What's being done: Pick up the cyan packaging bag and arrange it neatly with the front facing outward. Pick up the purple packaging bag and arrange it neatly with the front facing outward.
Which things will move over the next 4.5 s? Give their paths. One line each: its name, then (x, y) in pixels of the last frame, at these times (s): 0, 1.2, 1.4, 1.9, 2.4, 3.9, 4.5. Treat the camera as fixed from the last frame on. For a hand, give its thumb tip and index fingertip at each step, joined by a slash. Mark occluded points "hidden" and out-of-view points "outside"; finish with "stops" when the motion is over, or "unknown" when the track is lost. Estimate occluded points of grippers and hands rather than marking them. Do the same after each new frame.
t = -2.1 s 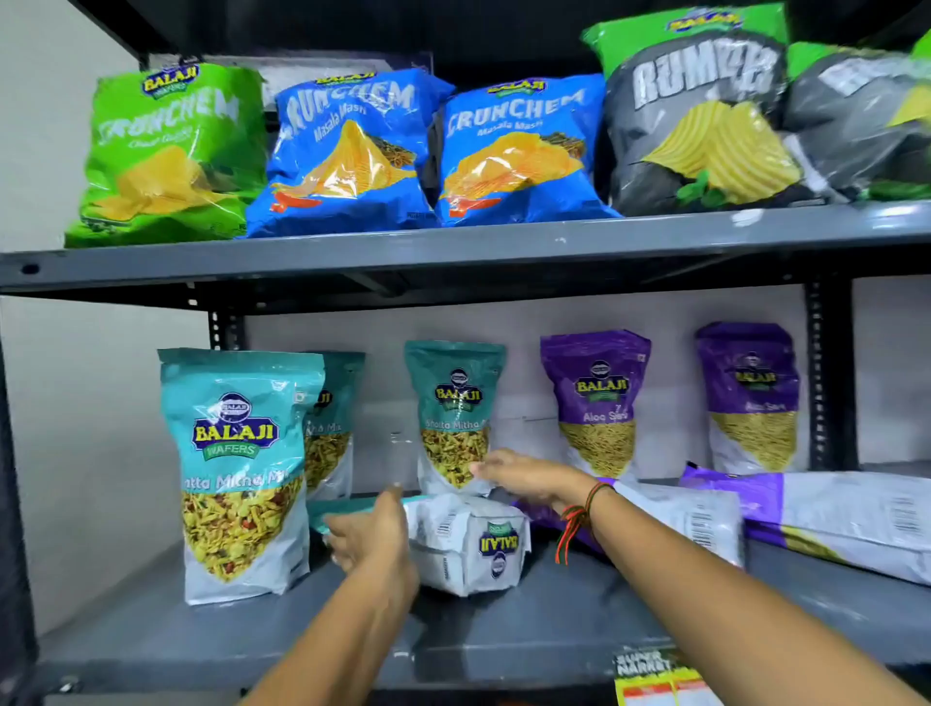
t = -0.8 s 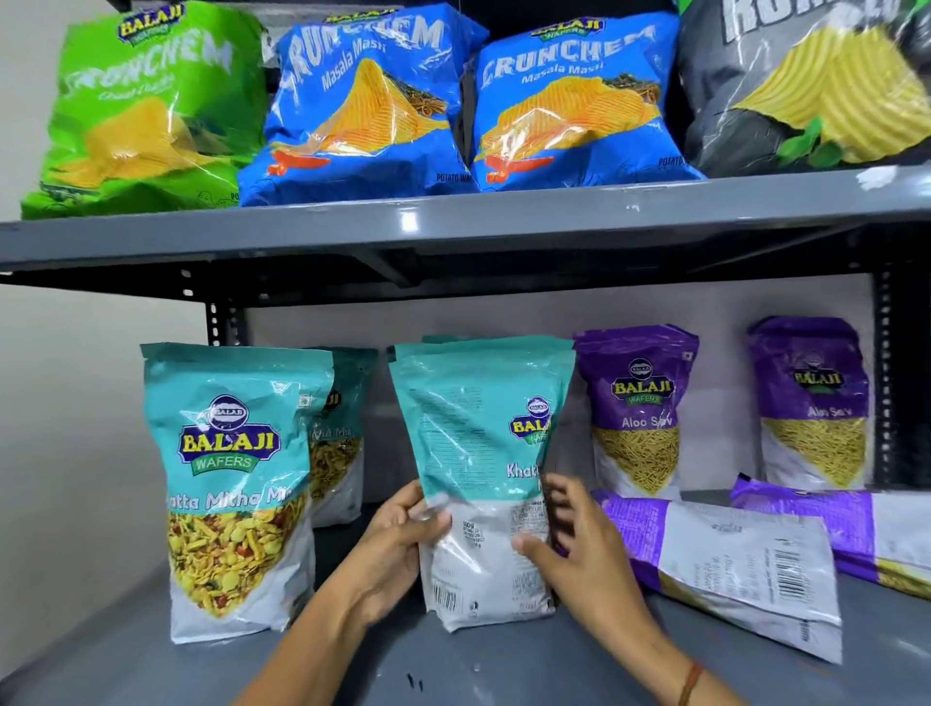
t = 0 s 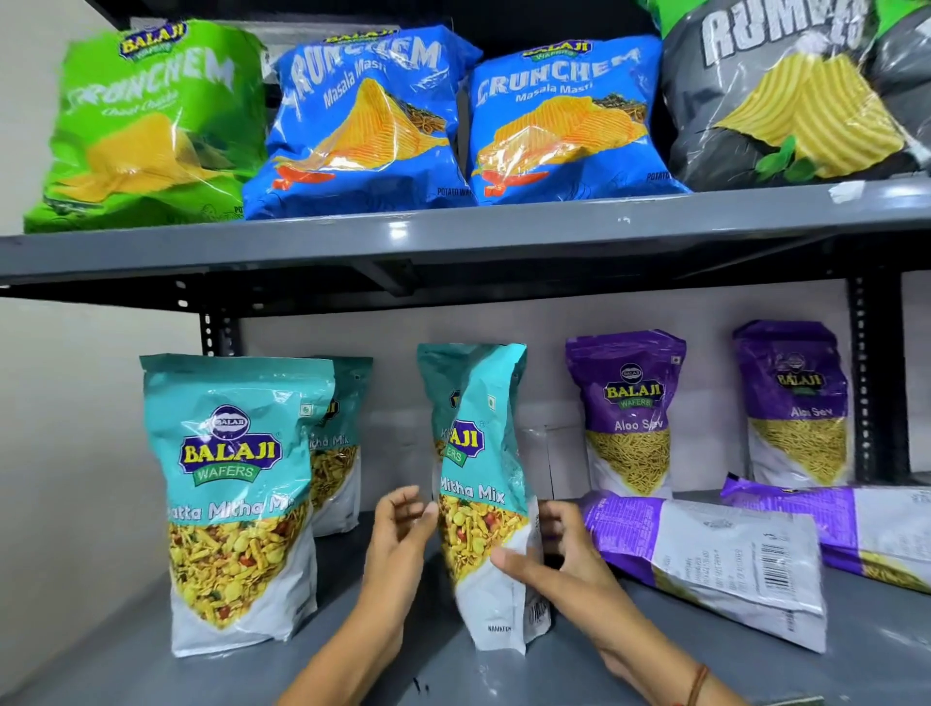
cyan Balaji Khatta Mitha Mix bag: (480, 495) (453, 484) stops
purple Balaji Aloo Sev bag: (701, 556) (701, 556) (723, 552) (718, 509) (702, 461) (683, 463) (687, 466)
left hand: (436, 509)/(432, 495) (624, 504)/(550, 448) (707, 549)/(647, 531) (685, 514)/(688, 490) (651, 494)/(663, 475) (752, 524)/(648, 482) outside/(892, 516)
right hand: (495, 558)/(522, 511) (687, 422)/(683, 401) (716, 481)/(706, 490) (706, 471)/(710, 492) (732, 500)/(731, 467) (750, 522)/(731, 489) (912, 446)/(909, 459)

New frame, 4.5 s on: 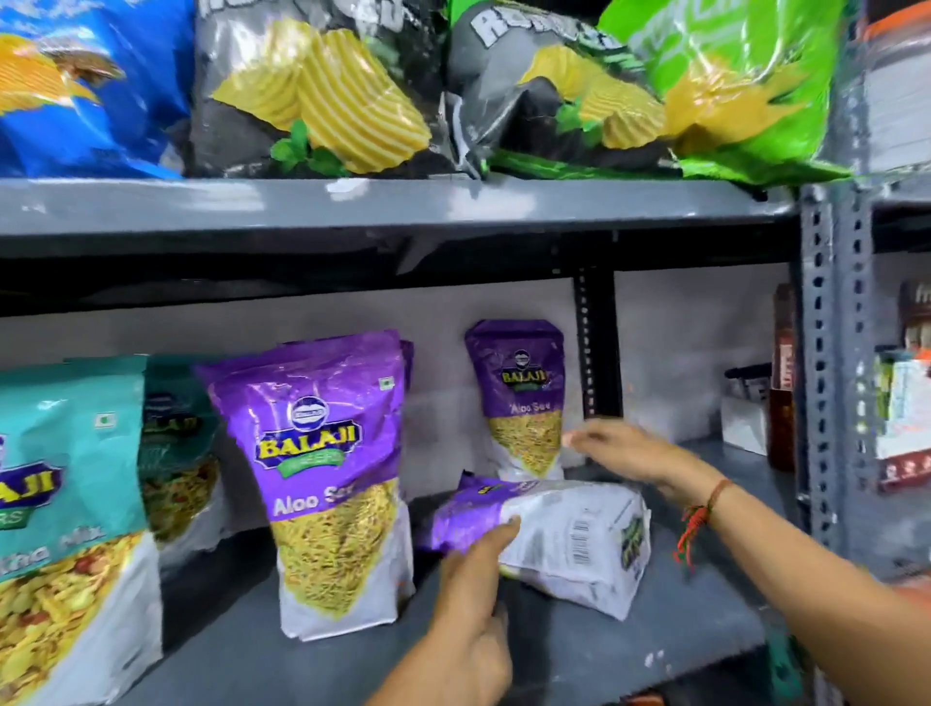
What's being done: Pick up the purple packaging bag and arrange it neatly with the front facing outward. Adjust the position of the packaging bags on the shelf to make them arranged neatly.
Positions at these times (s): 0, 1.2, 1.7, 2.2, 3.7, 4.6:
purple Balaji Aloo Sev bag: (323, 488) (323, 488) (323, 488) (323, 488) (323, 488) (353, 483)
purple Balaji Aloo Sev bag: (541, 536) (563, 441) (575, 443) (565, 437) (585, 443) (585, 443)
left hand: (524, 525)/(511, 518) (501, 460)/(535, 460) (563, 506)/(549, 506) (587, 533)/(539, 489) (371, 504)/(232, 483) (369, 625)/(340, 544)
right hand: (562, 440)/(563, 452) (603, 520)/(630, 463) (609, 500)/(617, 458) (615, 496)/(605, 481) (435, 556)/(456, 435) (374, 613)/(392, 512)

